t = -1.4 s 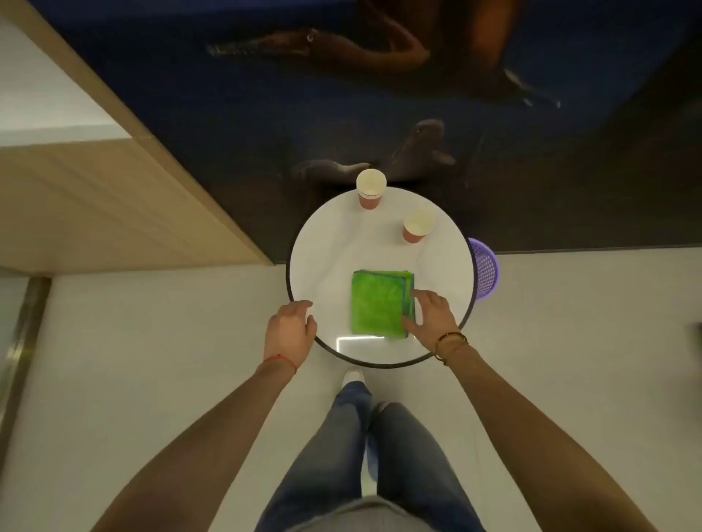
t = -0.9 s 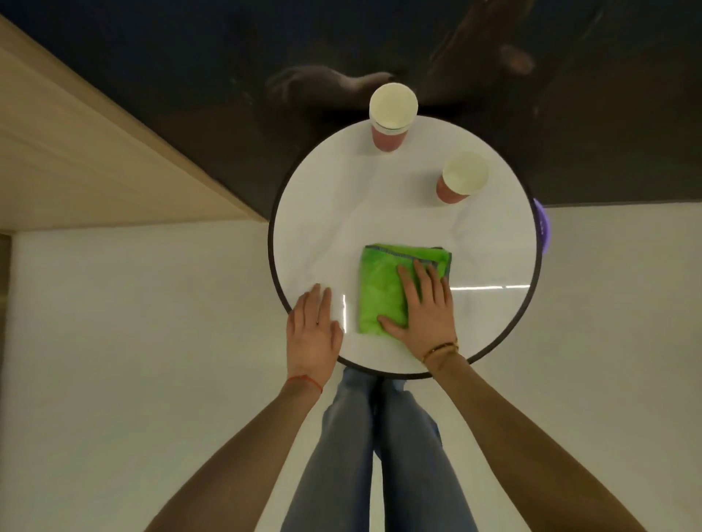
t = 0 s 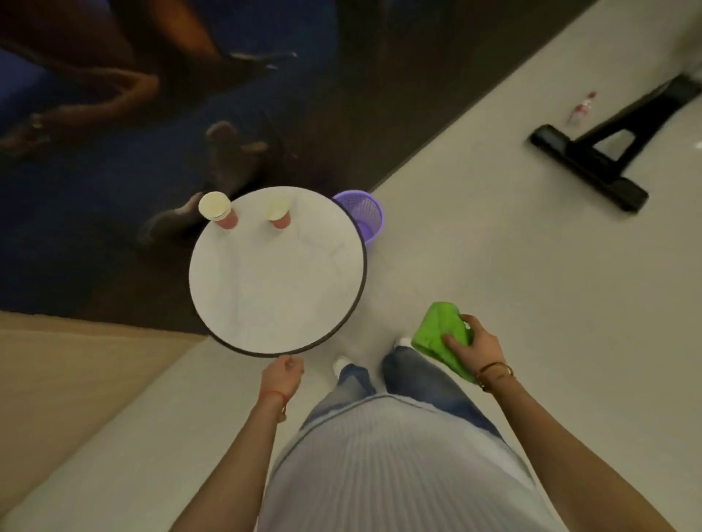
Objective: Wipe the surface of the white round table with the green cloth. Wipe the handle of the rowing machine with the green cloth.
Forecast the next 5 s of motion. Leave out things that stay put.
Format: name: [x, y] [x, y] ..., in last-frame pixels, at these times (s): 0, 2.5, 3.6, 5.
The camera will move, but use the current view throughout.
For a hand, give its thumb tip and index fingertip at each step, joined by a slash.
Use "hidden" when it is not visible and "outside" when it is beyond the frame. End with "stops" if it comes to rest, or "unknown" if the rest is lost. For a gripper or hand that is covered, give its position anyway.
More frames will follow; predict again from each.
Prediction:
green cloth: [443, 337] outside outside outside
left hand: [301, 362]/[305, 371] outside outside outside
right hand: [442, 338]/[457, 321] outside outside outside

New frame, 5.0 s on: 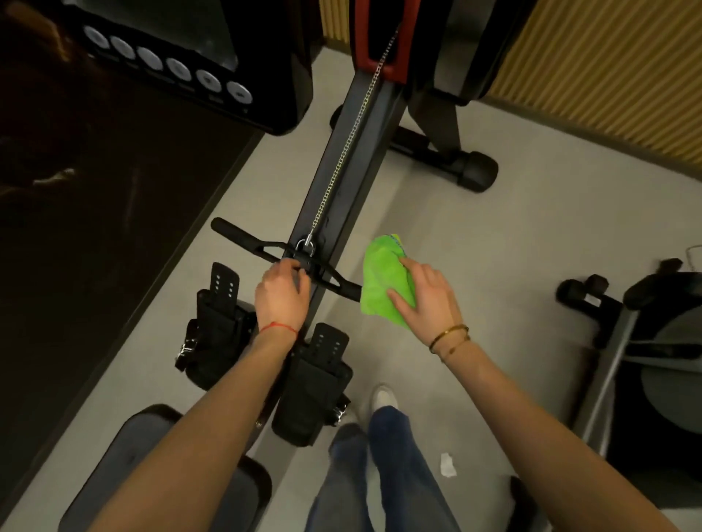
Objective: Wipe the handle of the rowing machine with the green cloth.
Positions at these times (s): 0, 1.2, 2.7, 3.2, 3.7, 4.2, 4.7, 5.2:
green cloth: [387, 281] [366, 290] [368, 291] [347, 284] [360, 292] [364, 293] [383, 300] [375, 295]
left hand: [302, 270]/[298, 264] [314, 244]/[294, 240] [315, 245]/[295, 242] [315, 244]/[294, 242] [313, 244]/[294, 242] [314, 245]/[295, 241] [314, 244]/[295, 241] [334, 292]/[337, 269]
right hand: [389, 289]/[402, 266] [338, 291]/[357, 273] [338, 296]/[355, 274] [321, 287]/[340, 265] [334, 296]/[353, 276] [346, 298]/[365, 280] [368, 302]/[387, 286] [361, 298]/[378, 279]

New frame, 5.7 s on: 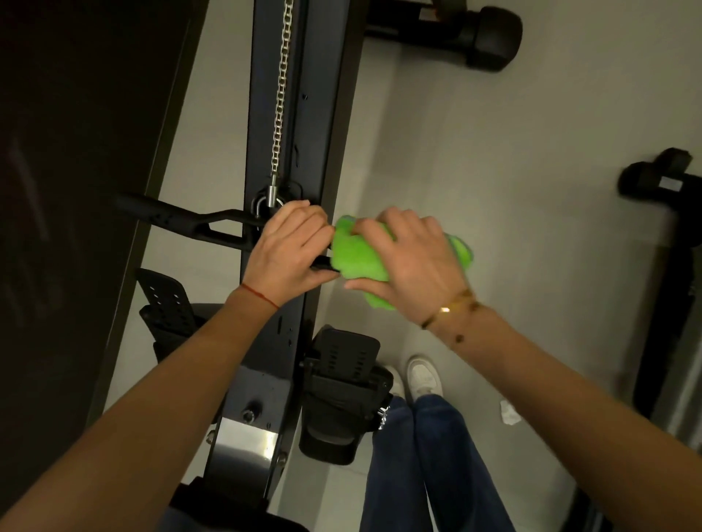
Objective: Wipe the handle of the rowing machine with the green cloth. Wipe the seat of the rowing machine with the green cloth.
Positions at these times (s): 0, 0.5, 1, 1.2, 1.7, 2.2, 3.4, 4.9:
green cloth: [384, 258] [373, 258] [390, 263] [410, 265] [383, 260] [509, 297] outside outside
left hand: [345, 245]/[325, 232] [345, 250]/[325, 226] [341, 248]/[326, 232] [342, 248]/[327, 235] [341, 251]/[325, 231] [340, 279]/[348, 237] outside unknown
right hand: [346, 284]/[367, 232] [333, 283]/[360, 234] [367, 292]/[390, 240] [380, 287]/[409, 239] [348, 289]/[374, 235] [486, 313]/[516, 269] outside outside

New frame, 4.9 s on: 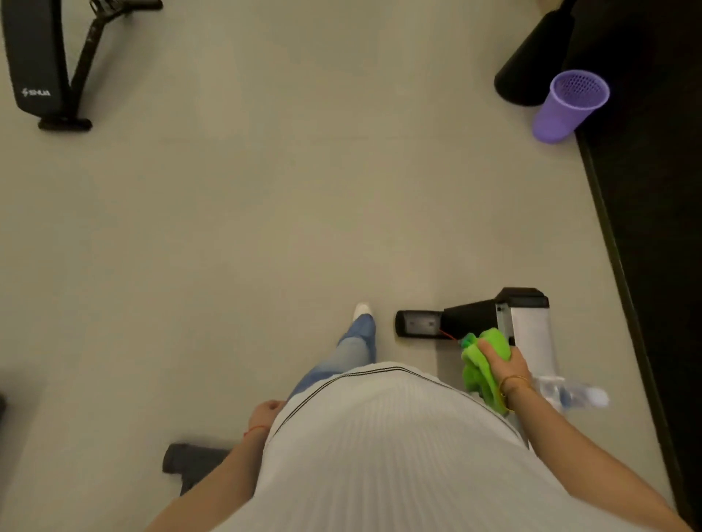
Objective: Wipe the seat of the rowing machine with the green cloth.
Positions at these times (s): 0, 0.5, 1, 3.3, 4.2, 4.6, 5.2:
green cloth: [485, 367] [519, 282] [548, 210] outside outside outside outside

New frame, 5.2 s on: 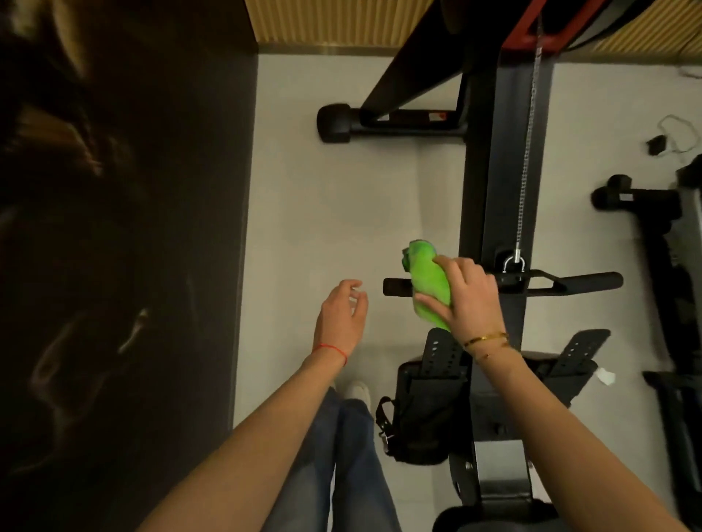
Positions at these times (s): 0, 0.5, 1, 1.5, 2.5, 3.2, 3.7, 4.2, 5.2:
green cloth: [428, 283] [447, 285] [447, 286] [445, 285] [425, 287] [486, 320] outside outside outside
left hand: [361, 292]/[362, 284] [386, 280]/[388, 280] [386, 280]/[388, 279] [385, 280]/[387, 279] [384, 282]/[387, 280] [371, 309]/[370, 307] [345, 504]/[355, 468] outside outside
right hand: [415, 292]/[437, 262] [437, 296]/[453, 268] [436, 295]/[450, 271] [437, 298]/[447, 273] [414, 302]/[419, 272] [480, 323]/[503, 295] outside outside outside

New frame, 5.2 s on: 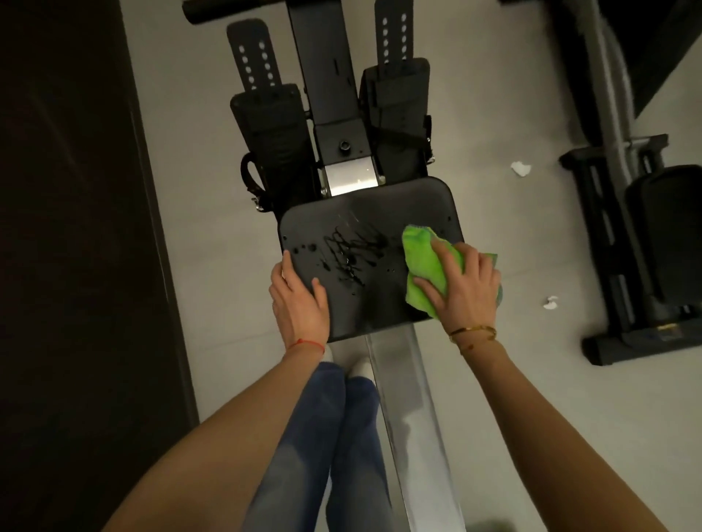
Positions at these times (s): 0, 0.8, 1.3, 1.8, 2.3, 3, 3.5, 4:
green cloth: [439, 271] [433, 242] [423, 232] [414, 234] [395, 237] [408, 229] [413, 200] [409, 228]
right hand: [417, 276]/[439, 246] [418, 243]/[423, 217] [404, 230]/[410, 204] [393, 233]/[397, 209] [379, 242]/[377, 216] [393, 235]/[398, 209] [401, 202]/[410, 178] [393, 234]/[403, 210]

